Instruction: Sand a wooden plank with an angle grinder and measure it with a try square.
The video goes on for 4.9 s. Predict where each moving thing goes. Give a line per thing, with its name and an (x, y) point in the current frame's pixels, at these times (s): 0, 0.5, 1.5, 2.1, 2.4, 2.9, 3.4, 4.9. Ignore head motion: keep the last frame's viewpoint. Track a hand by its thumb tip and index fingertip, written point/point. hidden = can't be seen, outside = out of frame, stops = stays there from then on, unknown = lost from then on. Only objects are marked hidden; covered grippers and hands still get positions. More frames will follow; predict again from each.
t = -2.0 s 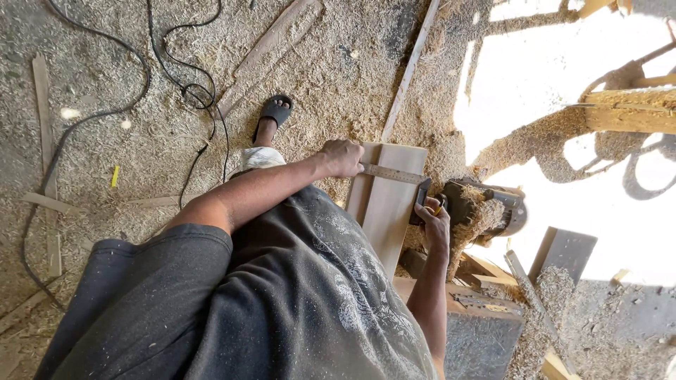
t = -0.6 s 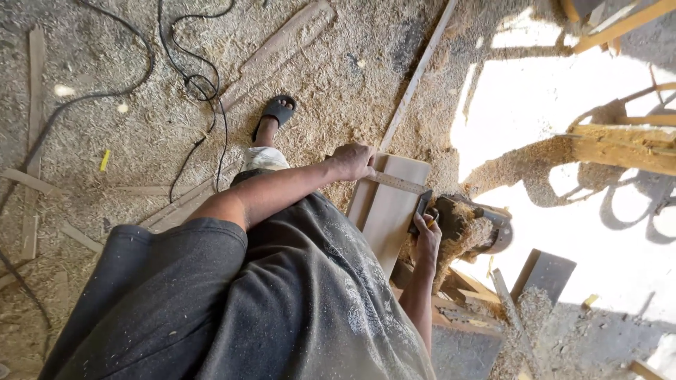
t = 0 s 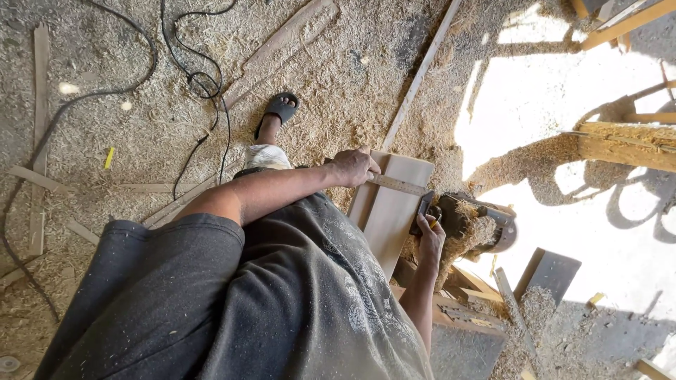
metal try square with black handle: (407, 188) (407, 185) (399, 185) (389, 182) (388, 182) (410, 188) (414, 193) outside
yellow pencil: (434, 222) (432, 222) (430, 179) (408, 176) (407, 178) (443, 193) hidden hidden
left hand: (373, 180)/(377, 176) (376, 175)/(379, 172) (376, 180)/(381, 175) (379, 182)/(380, 175) (378, 181)/(380, 176) (377, 181)/(381, 176) (372, 180)/(377, 171) (328, 79)/(328, 73)
right hand: (420, 214)/(419, 217) (419, 211)/(420, 217) (433, 173)/(421, 175) (396, 174)/(394, 171) (399, 178)/(398, 175) (436, 190)/(435, 185) (380, 167)/(380, 171) outside

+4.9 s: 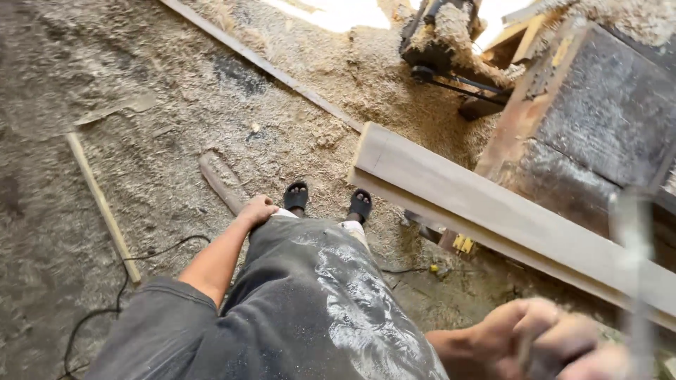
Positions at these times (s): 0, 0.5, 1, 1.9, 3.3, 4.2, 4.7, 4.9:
metal try square with black handle: (635, 285) hidden hidden (463, 206) (332, 216) (335, 214) stops
yellow pencil: hidden hidden hidden (482, 254) (443, 151) (449, 152) stops
left hand: (277, 211)/(271, 207) (269, 195)/(263, 191) (262, 208)/(256, 207) (276, 194)/(273, 191) (349, 196)/(345, 196) (352, 195)/(344, 199) stops

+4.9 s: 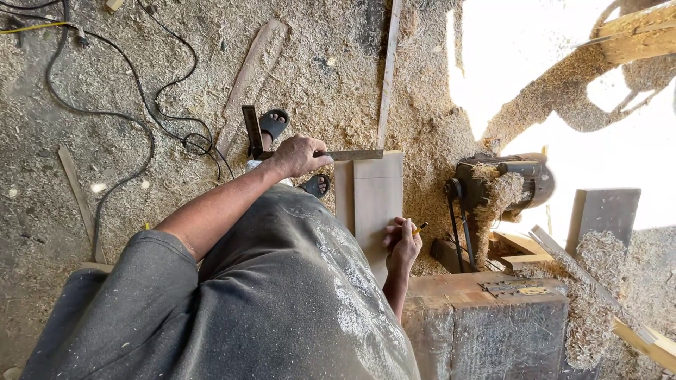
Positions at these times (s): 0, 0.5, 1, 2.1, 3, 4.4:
metal try square with black handle: (304, 155) (304, 155) (316, 164) (312, 173) (311, 174) (332, 164)
left hand: (331, 162)/(324, 157) (330, 161)/(323, 157) (338, 171)/(332, 165) (334, 177)/(326, 174) (334, 179)/(326, 175) (348, 168)/(351, 162)

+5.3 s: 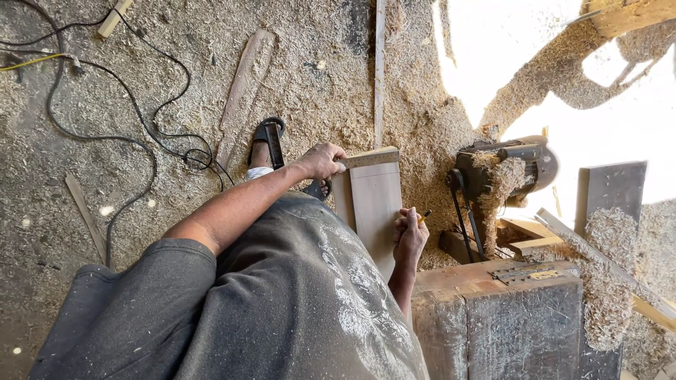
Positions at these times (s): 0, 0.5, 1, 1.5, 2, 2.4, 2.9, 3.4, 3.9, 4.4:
metal try square with black handle: (328, 165) (328, 164) (328, 164) (297, 152) (296, 168) (303, 171) (307, 173) (295, 173) stops
yellow pencil: (421, 218) (421, 219) (421, 219) (420, 212) (397, 172) (382, 157) (388, 158) (403, 169) (432, 232) (434, 226)
left hand: (344, 169)/(345, 166) (344, 169)/(345, 166) (344, 169)/(345, 166) (316, 154)/(314, 153) (318, 173)/(314, 167) (326, 175)/(322, 168) (340, 173)/(345, 160) (335, 177)/(345, 159) (329, 180)/(345, 160) (327, 180)/(345, 161)
right hand: (414, 208)/(403, 211) (414, 208)/(403, 211) (414, 208)/(404, 211) (413, 201)/(403, 205) (381, 170)/(382, 168) (364, 163)/(375, 166) (370, 161)/(379, 167) (390, 166)/(393, 178) (431, 229)/(417, 233) (435, 226)/(417, 227)

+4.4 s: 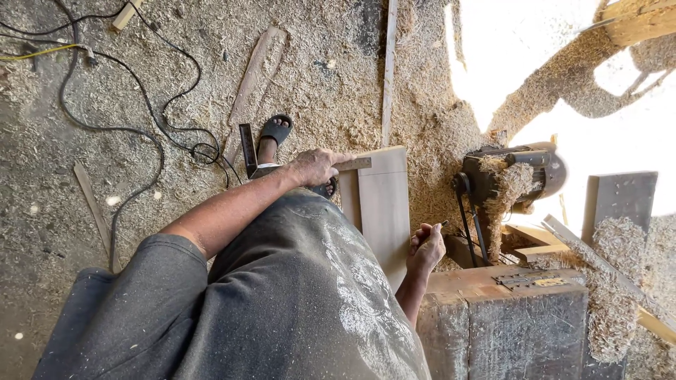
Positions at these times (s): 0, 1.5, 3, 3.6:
left hand: (336, 175)/(355, 157) (338, 187)/(357, 172) (344, 177)/(345, 165) (348, 177)/(349, 167)

